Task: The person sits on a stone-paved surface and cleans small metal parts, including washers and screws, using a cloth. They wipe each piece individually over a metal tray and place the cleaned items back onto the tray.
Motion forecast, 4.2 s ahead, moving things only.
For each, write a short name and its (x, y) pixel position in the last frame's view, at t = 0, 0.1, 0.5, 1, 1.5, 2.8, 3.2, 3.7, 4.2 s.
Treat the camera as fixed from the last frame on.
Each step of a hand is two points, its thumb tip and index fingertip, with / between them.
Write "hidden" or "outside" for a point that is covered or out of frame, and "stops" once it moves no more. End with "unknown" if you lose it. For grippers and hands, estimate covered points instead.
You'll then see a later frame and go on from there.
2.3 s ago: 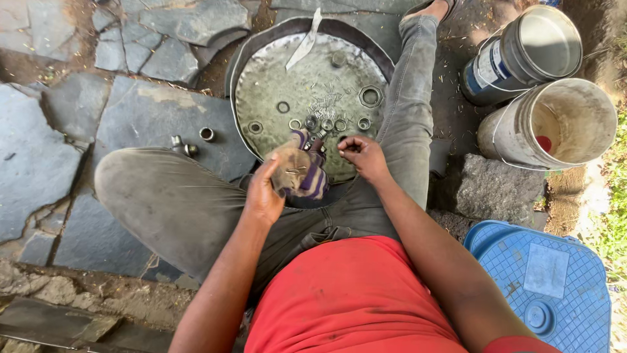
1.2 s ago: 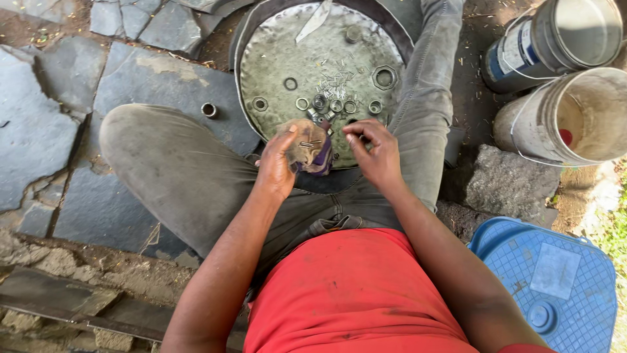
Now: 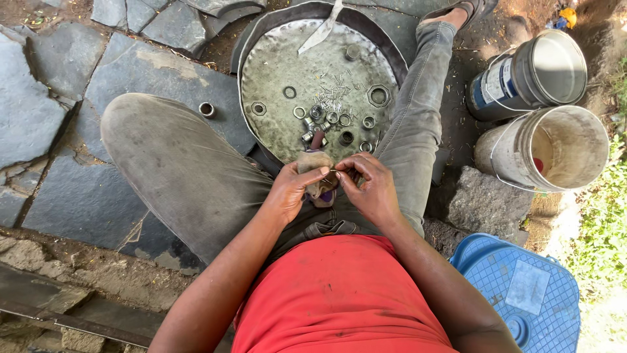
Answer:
dirty tan and purple cloth: (317, 175) (317, 173) (318, 170) (317, 169) (315, 170) (307, 166) (316, 167) stops
small steel needle rollers: (331, 172) (331, 172) (333, 172) (332, 173) (330, 173) (311, 164) (318, 164) (327, 167) (335, 167)
left hand: (323, 170)/(325, 163) (325, 170)/(327, 164) (329, 173)/(328, 163) (327, 175)/(326, 160) (327, 174)/(325, 160) (301, 155)/(306, 146) (308, 156)/(316, 146) (311, 157)/(319, 150) (318, 163)/(320, 153)
right hand: (340, 174)/(341, 167) (340, 175)/(341, 168) (337, 178)/(339, 170) (338, 177)/(338, 170) (336, 178)/(336, 170) (371, 149)/(369, 142) (355, 158)/(355, 150) (337, 172)/(339, 164) (341, 174)/(338, 162)

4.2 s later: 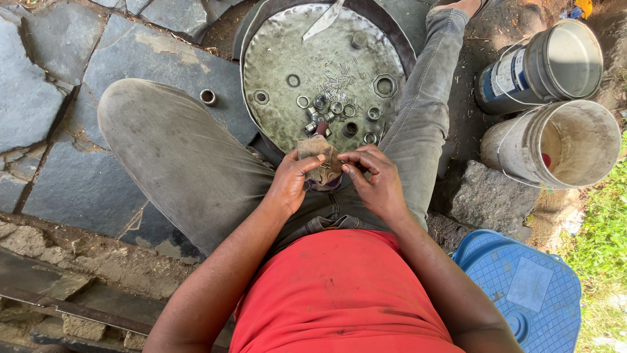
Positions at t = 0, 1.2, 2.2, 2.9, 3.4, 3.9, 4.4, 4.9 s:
small steel needle rollers: (338, 162) (336, 167) hidden (323, 162) (331, 163) stops
left hand: (321, 157)/(323, 147) (331, 168)/(330, 154) (315, 151)/(318, 143) (312, 147)/(322, 142) (314, 149)/(324, 146) (326, 160)/(326, 148) (329, 166)/(326, 153) (329, 164)/(323, 150)
right hand: (344, 168)/(342, 157) (341, 171)/(341, 164) (355, 157)/(357, 151) (368, 147)/(368, 138) (336, 169)/(337, 159) (340, 167)/(340, 155) (338, 171)/(338, 162) (339, 169)/(340, 161)

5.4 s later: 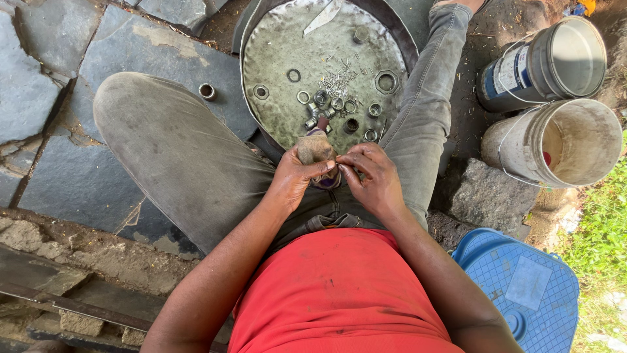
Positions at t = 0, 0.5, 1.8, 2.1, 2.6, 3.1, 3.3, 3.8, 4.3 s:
left hand: (331, 163)/(325, 145) (320, 153)/(318, 139) (323, 161)/(328, 148) (322, 161)/(328, 146) (332, 165)/(330, 152) stops
right hand: (342, 166)/(342, 158) (361, 149)/(360, 142) (336, 166)/(338, 159) (337, 165)/(342, 159) (340, 167)/(344, 161) stops

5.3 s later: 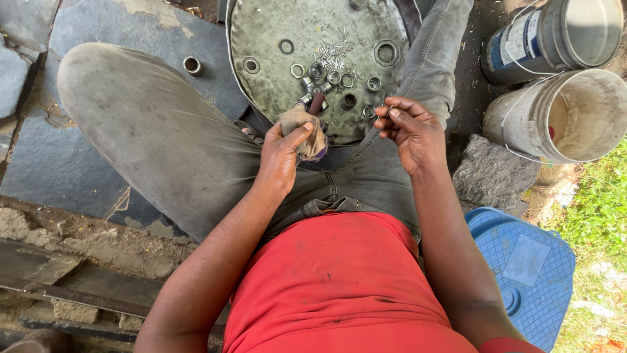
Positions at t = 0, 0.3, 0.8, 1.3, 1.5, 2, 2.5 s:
dirty tan and purple cloth: (305, 134) (305, 133) (304, 129) (306, 111) (306, 98) (307, 99) (338, 72)
dark metal bearing cup: (349, 101) (349, 101) (349, 101) (349, 101) (349, 101) (357, 89) (367, 74)
left hand: (308, 124)/(308, 115) (308, 126)/(308, 117) (306, 125)/(306, 115) (308, 117)/(310, 110) (308, 106)/(309, 102) (316, 110)/(317, 108) (344, 97)/(335, 89)
right hand: (395, 110)/(390, 101) (381, 117)/(376, 104) (393, 92)/(393, 83) (354, 79)/(356, 72) (348, 84)/(350, 71) (343, 92)/(343, 82) (357, 74)/(361, 64)

